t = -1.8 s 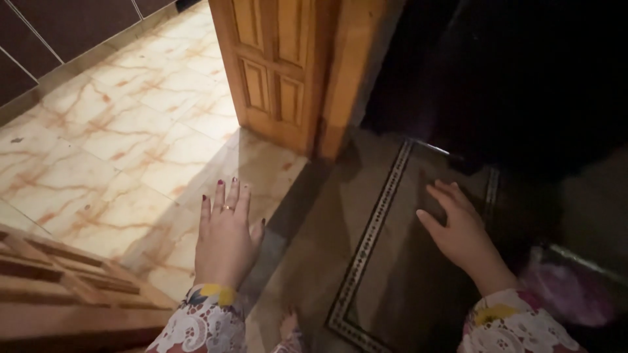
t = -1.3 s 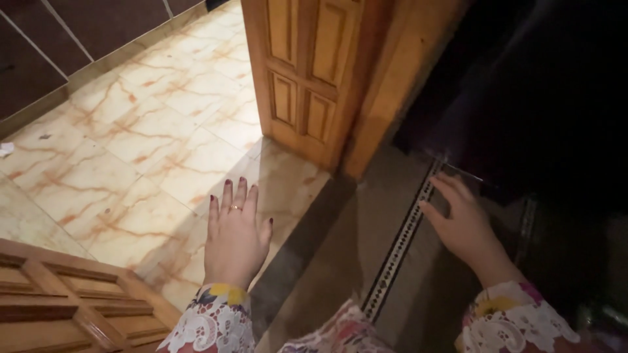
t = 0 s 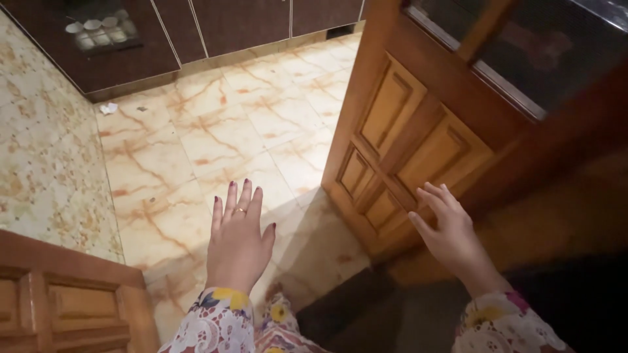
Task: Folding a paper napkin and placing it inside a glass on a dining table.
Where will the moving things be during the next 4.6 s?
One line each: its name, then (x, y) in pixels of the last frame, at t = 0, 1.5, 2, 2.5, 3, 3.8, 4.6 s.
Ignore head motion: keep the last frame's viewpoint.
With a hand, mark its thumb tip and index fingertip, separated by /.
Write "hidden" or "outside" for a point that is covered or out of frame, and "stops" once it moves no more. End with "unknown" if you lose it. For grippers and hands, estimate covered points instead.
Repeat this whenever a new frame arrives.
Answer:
left hand: (272, 225)/(257, 189) (221, 50)/(207, 27) (234, 16)/outside outside outside outside outside
right hand: (411, 214)/(421, 189) (316, 36)/(322, 24) (317, 7)/outside outside outside outside outside

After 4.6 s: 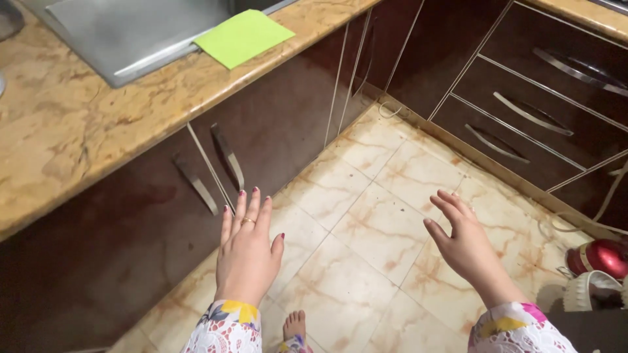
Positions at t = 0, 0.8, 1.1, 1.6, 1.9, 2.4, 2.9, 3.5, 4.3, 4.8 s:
left hand: (282, 235)/(267, 196) (302, 132)/(295, 100) (333, 104)/(326, 76) (377, 74)/(370, 49) (387, 59)/(382, 35) (399, 19)/outside outside outside outside outside
right hand: (426, 221)/(432, 199) (419, 133)/(426, 117) (437, 106)/(443, 92) (469, 74)/(474, 62) (475, 65)/(480, 54) (478, 29)/(483, 20) (481, 8)/outside outside outside outside

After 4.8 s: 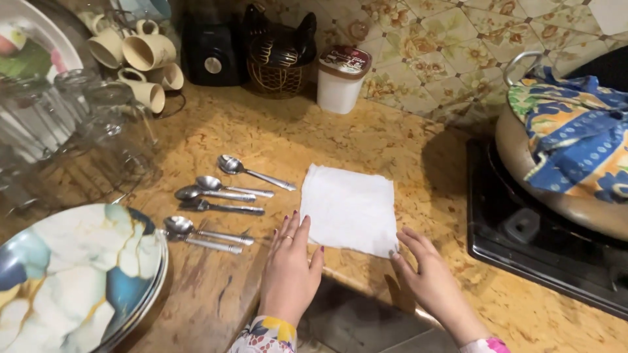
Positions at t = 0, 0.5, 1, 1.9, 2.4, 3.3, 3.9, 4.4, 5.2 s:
white paper napkin: (349, 210) (349, 210) (349, 215) (353, 224) (357, 217) (359, 228) (355, 227) (337, 242) (249, 349)
left hand: (319, 247)/(304, 217) (303, 213)/(295, 197) (309, 210)/(297, 194) (318, 212)/(307, 207) (307, 210)/(303, 209) (334, 217)/(307, 205) (329, 223)/(316, 217) (306, 247)/(294, 241) outside
right hand: (394, 257)/(398, 234) (383, 227)/(391, 212) (392, 217)/(402, 206) (382, 219)/(394, 210) (398, 197)/(406, 201) (379, 226)/(406, 209) (376, 231)/(398, 205) (362, 236)/(361, 228) (288, 305)/(283, 301)

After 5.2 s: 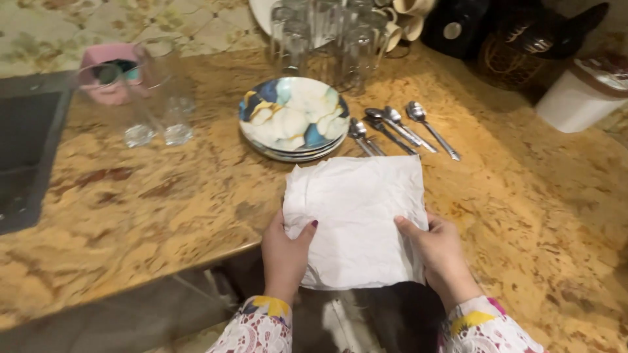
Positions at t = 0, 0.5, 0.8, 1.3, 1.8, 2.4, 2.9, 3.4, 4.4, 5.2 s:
white paper napkin: (356, 222) (283, 212) (263, 197) (250, 179) (233, 164) (166, 194) outside outside outside hidden
white paper napkin: hidden hidden hidden hidden (263, 229) (236, 232) (236, 232) hidden hidden hidden
left hand: (314, 223)/(302, 209) (236, 222)/(228, 211) (216, 207)/(209, 197) (203, 199)/(188, 186) (194, 184)/(176, 176) (95, 226)/(92, 212) outside outside unknown
right hand: (399, 220)/(396, 218) (326, 195)/(324, 201) (302, 171)/(304, 177) (283, 146)/(285, 151) (247, 122)/(233, 121) (172, 141)/(156, 145) (4, 274)/outside outside outside unknown

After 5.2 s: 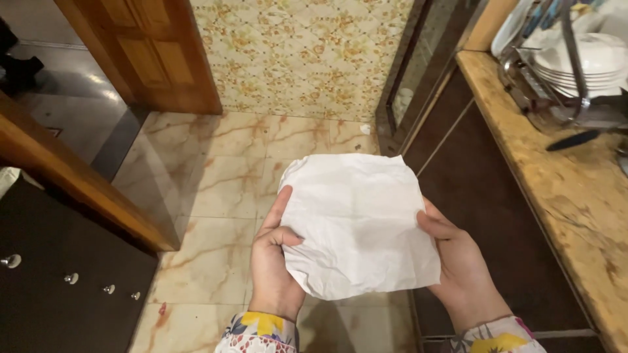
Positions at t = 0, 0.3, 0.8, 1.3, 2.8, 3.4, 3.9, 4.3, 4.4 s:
white paper napkin: (357, 224) (321, 187) (290, 121) (275, 68) (148, 5) outside outside outside outside
left hand: (295, 239)/(296, 185) (261, 200)/(263, 156) (242, 131)/(239, 103) (237, 78)/(226, 59) (115, 13)/outside outside outside outside outside
right hand: (421, 213)/(401, 194) (378, 173)/(363, 157) (334, 103)/(327, 88) (311, 50)/(302, 41) outside outside outside outside outside

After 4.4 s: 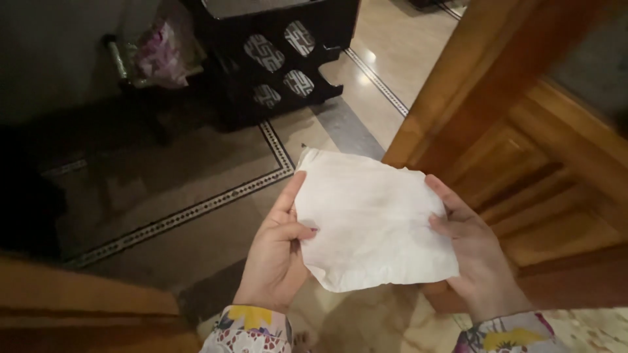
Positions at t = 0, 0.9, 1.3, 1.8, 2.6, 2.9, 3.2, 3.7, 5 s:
white paper napkin: (373, 221) (345, 85) (355, 46) (357, 14) outside outside outside outside outside
left hand: (312, 232)/(309, 173) (299, 86)/(301, 53) (318, 47)/(317, 23) (322, 9)/outside outside outside outside outside outside
right hand: (428, 218)/(423, 183) (384, 85)/(379, 67) (389, 47)/(384, 30) (387, 19)/(387, 5) outside outside outside outside outside

